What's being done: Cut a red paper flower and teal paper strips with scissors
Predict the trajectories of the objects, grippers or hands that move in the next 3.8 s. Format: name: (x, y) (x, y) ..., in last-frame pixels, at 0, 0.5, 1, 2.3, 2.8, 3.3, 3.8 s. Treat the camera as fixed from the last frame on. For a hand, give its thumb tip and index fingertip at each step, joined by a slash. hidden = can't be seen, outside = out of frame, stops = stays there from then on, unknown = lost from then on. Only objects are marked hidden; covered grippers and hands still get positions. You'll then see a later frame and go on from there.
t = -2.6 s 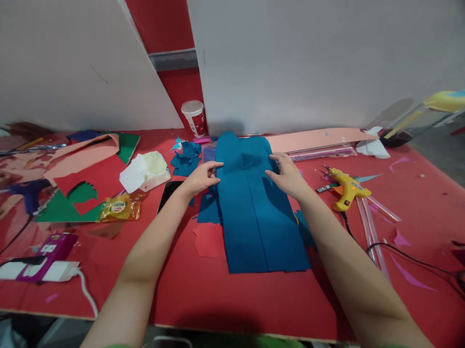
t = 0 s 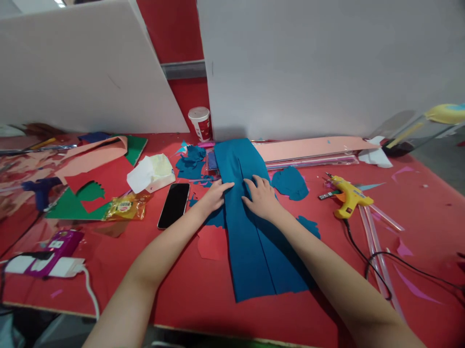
large folded teal paper sheet: (258, 222) (252, 224) (257, 223) (258, 220) (266, 219) (262, 218) (255, 212)
right hand: (243, 196)/(244, 180) (249, 194)/(248, 172) (280, 181)/(270, 169) (249, 169)/(244, 162) (271, 163)/(270, 151) (259, 162)/(260, 151) (263, 141)/(270, 126)

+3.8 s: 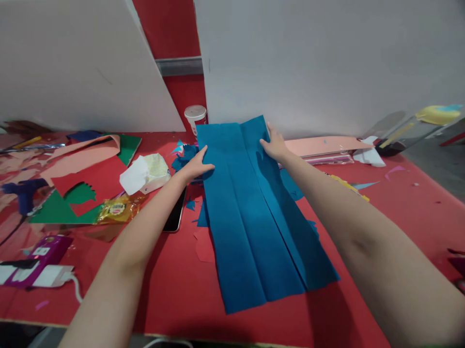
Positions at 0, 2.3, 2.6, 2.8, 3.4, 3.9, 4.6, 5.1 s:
large folded teal paper sheet: (253, 213) (252, 210) (243, 209) stops
scissors with red and yellow handles: hidden (328, 204) (335, 207) (326, 228) (293, 242) (271, 267) (266, 267) (279, 276)
left hand: (215, 166)/(209, 145) (268, 283)/(287, 264) (270, 283)/(287, 264) (272, 289)/(285, 267) (241, 308)/(259, 270) (245, 304)/(245, 288) (251, 326)/(263, 297) (231, 328)/(246, 300)
right hand: (261, 140)/(268, 126) (338, 221)/(328, 211) (344, 226)/(350, 220) (315, 245)/(315, 239) (297, 245)/(281, 249) (272, 255)/(270, 267) (266, 298)/(267, 289) (303, 297)/(279, 302)

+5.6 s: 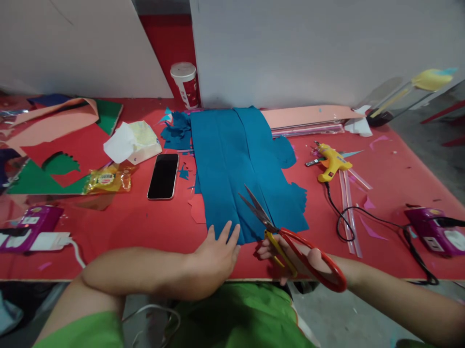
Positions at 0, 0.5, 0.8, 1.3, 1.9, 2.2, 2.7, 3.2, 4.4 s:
scissors with red and yellow handles: (275, 234) (270, 219) (268, 205) (263, 197) (261, 196) (260, 196) (256, 190) (242, 188) (247, 204)
green utility knife: (316, 161) (316, 161) (316, 161) (316, 161) (325, 152) (330, 148) (339, 139) (292, 164) (271, 194)
left hand: (226, 268)/(240, 246) (256, 266)/(249, 248) (254, 219)/(245, 225) (244, 196)/(236, 208) (241, 193)/(231, 207) (241, 193)/(231, 206) (238, 186)/(231, 199) (229, 183)/(226, 193) (235, 192)/(217, 208)
right hand: (309, 250)/(264, 244) (323, 241)/(261, 239) (306, 219)/(255, 222) (277, 247)/(253, 234) (310, 163)/(307, 166) (318, 160)/(310, 159) (356, 151)/(370, 148) (291, 179)/(298, 173) (280, 212)/(266, 204)

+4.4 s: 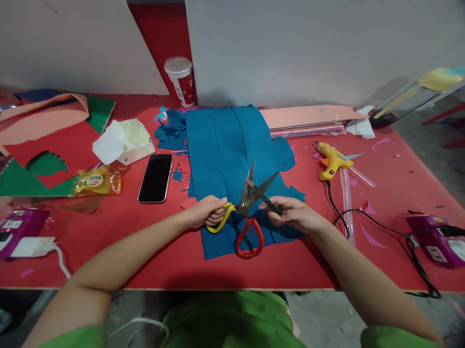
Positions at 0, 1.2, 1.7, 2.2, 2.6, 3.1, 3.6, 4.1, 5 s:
scissors with red and yellow handles: (242, 211) (245, 224) (242, 221) (239, 219) (234, 199) (232, 197) (223, 199) (220, 197) (226, 197)
green utility knife: (267, 201) (275, 200) (282, 176) (272, 184) (276, 181) (263, 184) (256, 182) (256, 176) (270, 159)
left hand: (229, 198)/(211, 213) (239, 218)/(234, 229) (237, 214)/(233, 226) (235, 215)/(232, 226) (229, 199)/(227, 209) (223, 202)/(220, 213) (211, 208)/(210, 209) (206, 210)/(206, 209) (216, 199)/(212, 214)
right hand: (277, 219)/(262, 210) (277, 203)/(286, 218) (283, 187)/(288, 203) (272, 194)/(281, 207) (278, 191)/(286, 202) (269, 196)/(276, 209) (265, 193)/(271, 207) (263, 189)/(268, 204) (274, 176)/(275, 187)

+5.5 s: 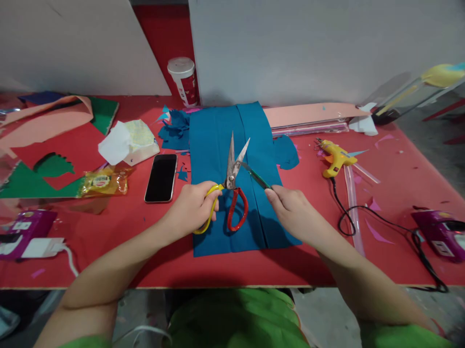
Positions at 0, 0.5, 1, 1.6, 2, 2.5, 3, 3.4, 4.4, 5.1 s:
scissors with red and yellow handles: (229, 188) (228, 190) (227, 190) (234, 195) (235, 194) (234, 195) (235, 202) (237, 203) (242, 195) (261, 204)
green utility knife: (260, 181) (276, 154) (260, 170) (272, 160) (260, 183) (264, 179) (262, 183) (264, 178) (296, 173) (296, 173)
left hand: (221, 191)/(219, 204) (216, 198)/(214, 203) (216, 198)/(213, 202) (225, 196)/(222, 208) (225, 194)/(224, 204) (225, 195)/(224, 206) (228, 201)/(224, 211) (228, 203)/(226, 213) (232, 196)/(232, 206) (233, 201)/(240, 204)
right hand: (264, 189)/(276, 206) (280, 168)/(285, 183) (266, 179)/(271, 192) (275, 174)/(278, 186) (267, 192)/(275, 200) (268, 194)/(276, 200) (268, 192)/(275, 198) (268, 185)/(276, 191) (265, 225)/(235, 223) (249, 213)/(264, 236)

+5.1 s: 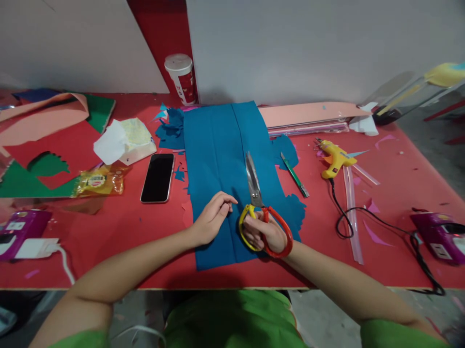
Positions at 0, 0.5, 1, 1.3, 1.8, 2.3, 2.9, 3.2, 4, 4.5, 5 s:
scissors with red and yellow handles: (258, 206) (260, 202) (264, 203) (268, 198) (265, 195) (268, 197) (262, 213) (263, 205) (265, 214) (256, 205) (252, 211)
left hand: (229, 203)/(237, 205) (230, 203)/(235, 206) (229, 203)/(235, 206) (230, 204)/(235, 207) (229, 204)/(235, 207) (230, 204)/(235, 207) (229, 204)/(234, 204) (230, 205)/(235, 206) (229, 203)/(235, 205) (238, 211)/(244, 208) (242, 215)/(242, 213)
right hand: (245, 215)/(260, 239) (262, 219)/(246, 218) (270, 206)/(251, 225) (264, 202)/(263, 223) (293, 205)/(249, 209) (267, 204)/(256, 216) (271, 220)/(250, 240) (263, 214)/(254, 229) (266, 218)/(257, 238) (269, 230)/(244, 220) (274, 234)/(226, 220)

